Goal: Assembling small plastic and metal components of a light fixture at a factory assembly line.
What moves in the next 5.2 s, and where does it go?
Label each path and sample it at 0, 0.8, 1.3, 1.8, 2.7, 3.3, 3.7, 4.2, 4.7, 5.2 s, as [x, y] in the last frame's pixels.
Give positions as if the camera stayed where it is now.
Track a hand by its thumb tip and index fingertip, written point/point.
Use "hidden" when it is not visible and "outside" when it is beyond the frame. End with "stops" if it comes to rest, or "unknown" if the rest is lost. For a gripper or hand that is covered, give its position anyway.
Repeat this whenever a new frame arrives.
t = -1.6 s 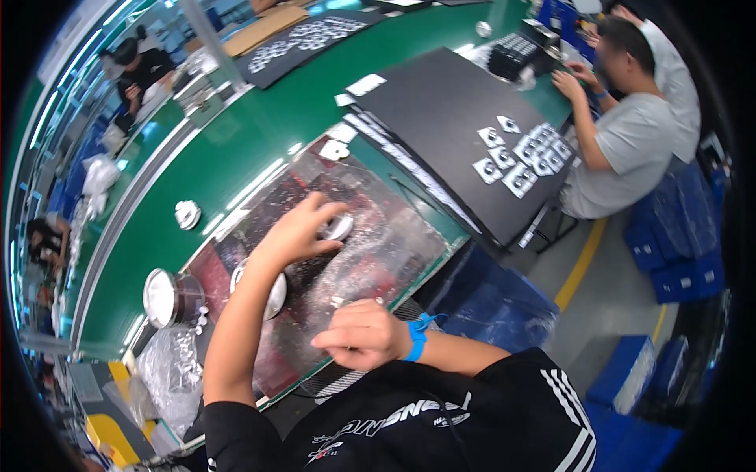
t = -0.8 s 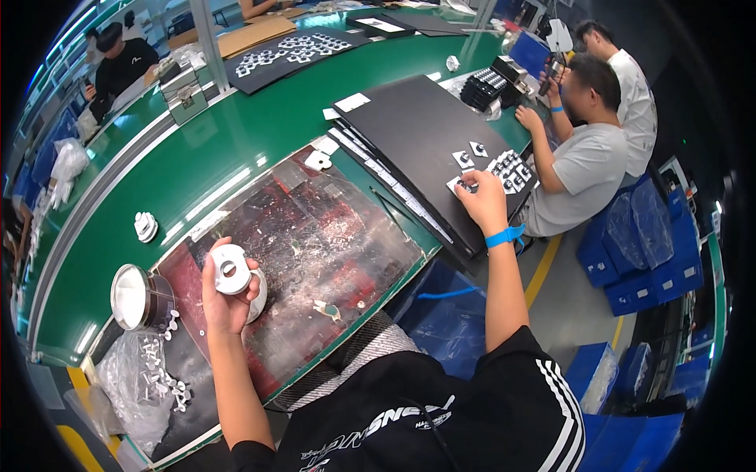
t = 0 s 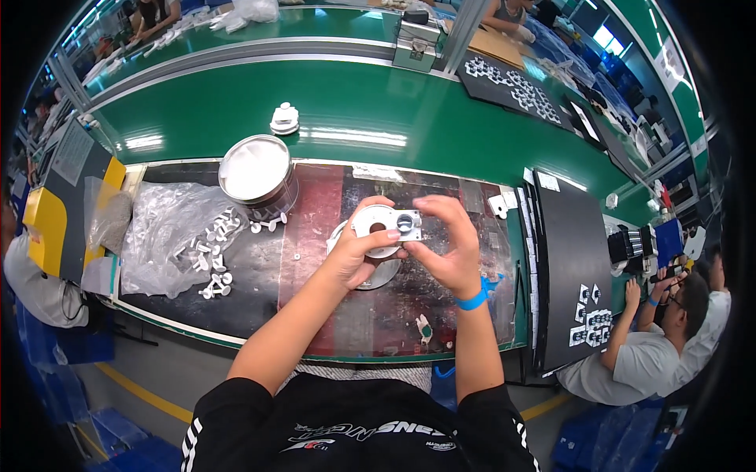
white round plastic housing: [377, 229] [383, 219] [390, 222] [394, 227] [395, 227] [398, 228] [396, 229] [355, 207] [337, 194] [321, 191]
square metal plate with black lens: [408, 225] [442, 226] [428, 246] [434, 232] [402, 233] [404, 231] [401, 232] [357, 209] [340, 195] [324, 192]
white flat-headed plastic pin: hidden hidden hidden hidden hidden hidden hidden hidden [221, 277] [276, 316]
left hand: [397, 234]/[390, 203] [375, 207]/[383, 192] [370, 209]/[391, 211] [383, 221]/[398, 198] [387, 223]/[400, 202] [387, 219]/[401, 199] [384, 218]/[399, 200] [363, 210]/[365, 188] [338, 196]/[341, 173] [321, 189]/[328, 175]
right hand: [410, 244]/[422, 204] [441, 239]/[454, 198] [444, 254]/[439, 198] [427, 252]/[437, 215] [405, 252]/[407, 233] [406, 251]/[408, 231] [403, 252]/[406, 234] [429, 244]/[444, 220] [236, 280]/[226, 270] [288, 317]/[284, 311]

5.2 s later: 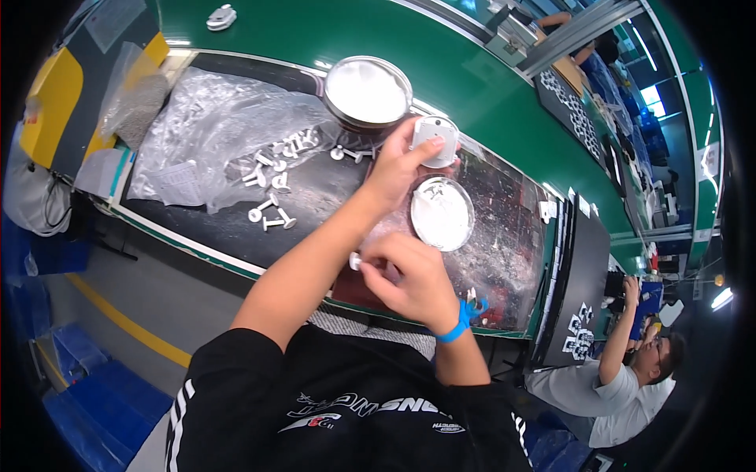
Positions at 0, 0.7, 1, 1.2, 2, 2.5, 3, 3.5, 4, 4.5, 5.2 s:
white round plastic housing: [435, 142] [459, 148] [454, 143] [451, 144] [480, 163] [474, 192] stops
white flat-headed plastic pin: [357, 261] [453, 244] [447, 231] [446, 229] [494, 221] [500, 191] stops
left hand: [442, 141]/[442, 129] [443, 143]/[441, 133] [442, 142]/[440, 132] [444, 143]/[442, 132] [460, 174]/[457, 149] [470, 211]/[476, 184] [471, 213]/[476, 190] stops
right hand: [370, 265]/[371, 257] [459, 248]/[463, 244] [455, 238]/[459, 232] [455, 237]/[458, 230] [497, 229]/[501, 212] [501, 199]/[508, 189] [502, 197]/[507, 189] [501, 200]/[508, 192] [497, 203]/[511, 196] [501, 200]/[507, 191] [500, 201]/[507, 192]

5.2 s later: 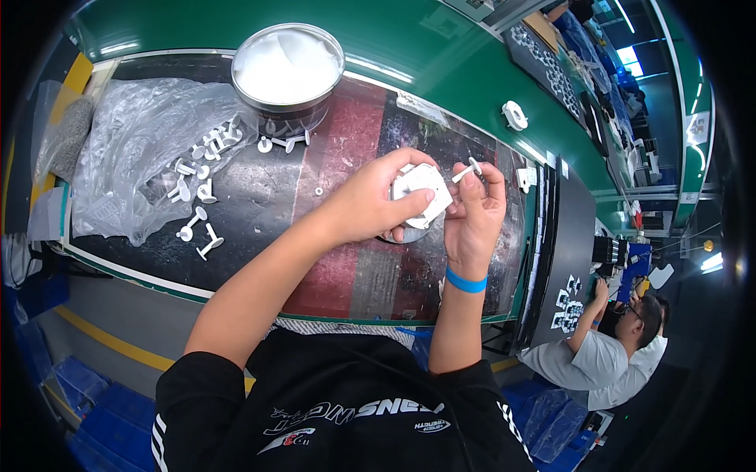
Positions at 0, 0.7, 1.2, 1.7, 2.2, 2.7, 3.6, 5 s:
white round plastic housing: [421, 195] [419, 193] [378, 116] [317, 37] [163, 18] stops
white flat-headed plastic pin: [468, 170] [445, 179] [447, 112] hidden hidden hidden hidden hidden
white round plastic housing: [514, 114] [514, 114] [514, 114] [514, 114] [490, 92] [619, 212] [535, 285] [471, 167]
square metal plate with black lens: hidden hidden [560, 320] [560, 320] [560, 320] [560, 320] [553, 319] [458, 187]
left hand: [434, 198]/[432, 174] [432, 196]/[433, 169] [427, 116]/[410, 90] [362, 29]/[345, 27] [417, 72]/[447, 72] [479, 105]/[482, 92] [482, 236]/[487, 214] [445, 182]/[422, 130]
right hand: [468, 179]/[477, 166] [463, 194]/[457, 183] [485, 168]/[483, 160] [464, 165]/[467, 159] [461, 168]/[462, 164] [498, 167]/[497, 163] [557, 322]/[562, 324] [451, 213]/[483, 173]

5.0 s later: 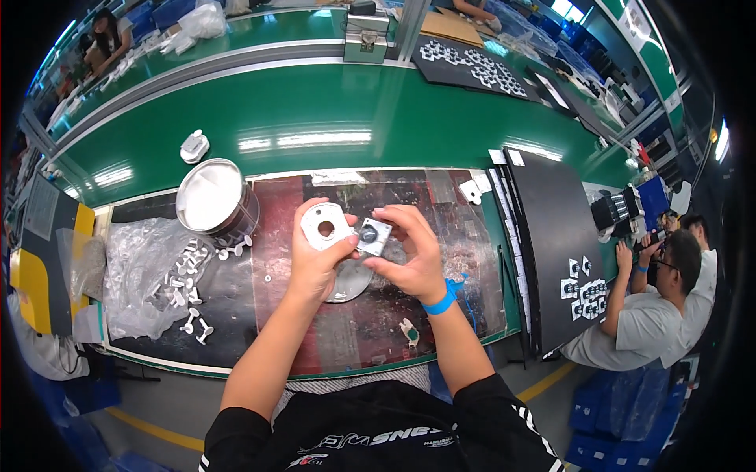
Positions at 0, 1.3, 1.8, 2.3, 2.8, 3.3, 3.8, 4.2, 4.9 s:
white round plastic housing: [326, 227] [352, 234] [348, 232] [348, 236] [300, 226] [247, 215] [247, 214] [237, 218] [253, 222]
square metal plate with black lens: [373, 236] [371, 240] [362, 240] [362, 240] [335, 210] [302, 186] [305, 187] [293, 190] [295, 190]
white flat-headed plastic pin: hidden hidden hidden hidden hidden hidden hidden [263, 312] [376, 309]
left hand: [355, 238]/[326, 201] [340, 223]/[357, 209] [340, 225]/[354, 208] [337, 222]/[356, 209] [332, 207]/[333, 192] [294, 188]/[293, 172] [298, 185]/[298, 170] [288, 188]/[289, 173] [291, 190]/[291, 173]
right hand: [369, 262]/[381, 215] [379, 254]/[378, 235] [368, 258]/[363, 241] [369, 258]/[364, 241] [399, 257]/[402, 239] [241, 260]/[244, 254] [234, 261]/[238, 257] [269, 310]/[268, 305] [387, 311]/[387, 306]

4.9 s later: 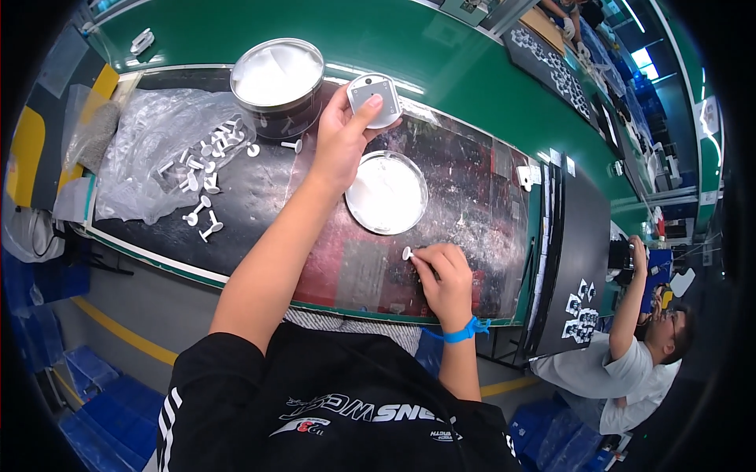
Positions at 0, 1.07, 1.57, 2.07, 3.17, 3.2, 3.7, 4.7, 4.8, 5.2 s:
white round plastic housing: [373, 100] [368, 98] [369, 99] [368, 99] [395, 117] [399, 118] [439, 167] [438, 175] stops
square metal plate with black lens: [373, 103] [372, 100] [373, 100] [373, 101] [393, 119] [397, 121] hidden hidden hidden hidden
white flat-headed plastic pin: [410, 254] [392, 226] [392, 225] [388, 224] [460, 195] [464, 192] [487, 137] [473, 142] [471, 142] [468, 152]
left hand: [378, 99]/[376, 84] [377, 94]/[377, 84] [378, 95]/[378, 84] [379, 95]/[378, 84] [396, 110]/[395, 99] [399, 112]/[398, 102] [442, 178]/[437, 166] [446, 183]/[436, 182] stops
right hand: [420, 260]/[424, 255] [416, 239]/[419, 233] [415, 239]/[420, 230] [419, 236]/[419, 223] [453, 220]/[461, 197] [454, 217]/[463, 196] [474, 161]/[481, 146] [466, 167]/[471, 151] [464, 168]/[471, 152] [467, 180]/[465, 163]

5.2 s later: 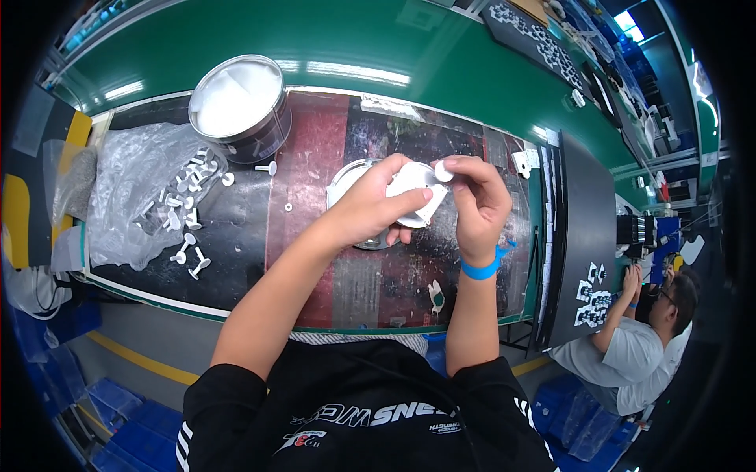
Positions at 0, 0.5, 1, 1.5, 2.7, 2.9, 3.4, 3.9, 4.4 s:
white round plastic housing: [416, 194] [423, 182] [400, 65] [371, 44] [365, 3] stops
white flat-headed plastic pin: [443, 172] [460, 162] [423, 49] [387, 30] outside stops
white round plastic housing: [578, 98] [578, 98] [578, 98] [578, 98] [578, 98] [578, 98] [532, 59] [523, 54] [495, 219]
left hand: [431, 192]/[422, 185] [408, 180]/[410, 159] [396, 62]/[384, 58] [375, 45]/[353, 30] [312, 165]/[318, 157] [313, 167]/[316, 161] [314, 166]/[315, 160] [315, 163]/[320, 157] [353, 164]/[382, 162]
right hand: [456, 182]/[452, 165] [465, 175]/[473, 145] [444, 164]/[450, 140] [431, 158]/[435, 138] [528, 93]/[540, 89] [530, 87]/[546, 81] [522, 77]/[529, 66] [510, 77]/[512, 65] [435, 236]/[441, 208]

